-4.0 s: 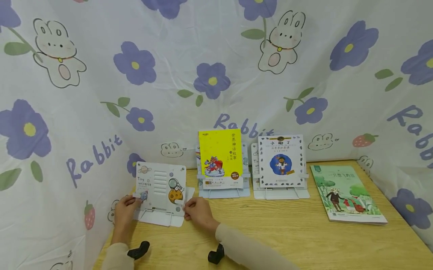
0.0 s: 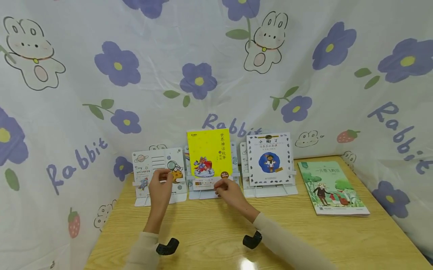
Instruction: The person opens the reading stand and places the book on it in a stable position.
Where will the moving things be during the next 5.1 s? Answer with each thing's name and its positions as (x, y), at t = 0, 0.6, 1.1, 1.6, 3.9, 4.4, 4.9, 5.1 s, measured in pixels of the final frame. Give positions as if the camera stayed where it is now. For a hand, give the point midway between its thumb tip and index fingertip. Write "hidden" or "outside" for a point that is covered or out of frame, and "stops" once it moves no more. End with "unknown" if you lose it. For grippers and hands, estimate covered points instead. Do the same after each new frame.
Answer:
green illustrated book: (332, 187) (332, 187) (332, 187) (332, 187) (325, 193) (324, 192) (325, 187) (325, 183)
left hand: (166, 171) (218, 180) (254, 193) (278, 201) (299, 202) (301, 203) (299, 199) (298, 196)
right hand: (210, 186) (244, 182) (275, 177) (307, 180) unknown

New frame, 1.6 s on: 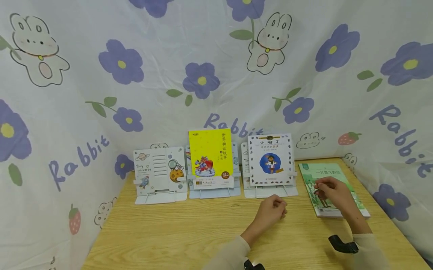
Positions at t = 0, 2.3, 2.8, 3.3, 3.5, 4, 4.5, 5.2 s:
green illustrated book: (332, 189) (325, 195) (325, 193) (326, 188) (326, 184) (324, 175) (311, 169) (288, 161)
left hand: (279, 202) (300, 203) (301, 204) (300, 200) (298, 197) (293, 191) (282, 177) (264, 171)

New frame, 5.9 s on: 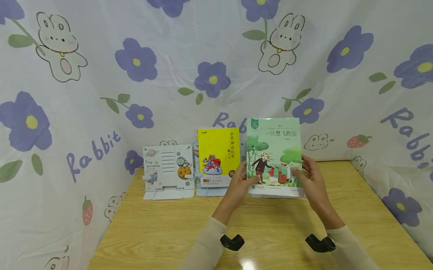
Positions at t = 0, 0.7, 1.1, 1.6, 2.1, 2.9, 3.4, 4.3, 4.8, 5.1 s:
green illustrated book: (274, 157) (247, 148) (234, 148) (218, 147) (204, 149) (182, 146) (171, 145) (164, 148) (160, 152) (159, 153)
left hand: (249, 166) (222, 160) (210, 160) (197, 158) (182, 158) (164, 156) (156, 153) (147, 153) (142, 157) (140, 157)
right hand: (289, 159) (263, 163) (250, 166) (234, 164) (220, 165) (201, 162) (192, 159) (184, 160) (181, 162) (180, 162)

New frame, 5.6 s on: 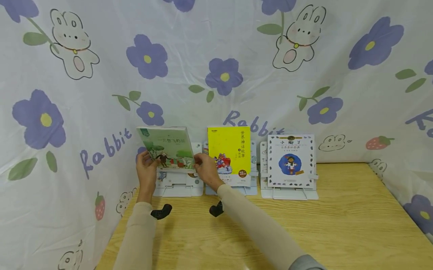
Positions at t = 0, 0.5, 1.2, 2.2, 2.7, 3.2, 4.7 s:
green illustrated book: (168, 150) (170, 148) (173, 149) (175, 153) (176, 155) (176, 158) (176, 159)
left hand: (150, 154) (148, 155) (151, 157) (153, 161) stops
right hand: (188, 161) (189, 159) (190, 159) (190, 161) (190, 164) (189, 166) (199, 167)

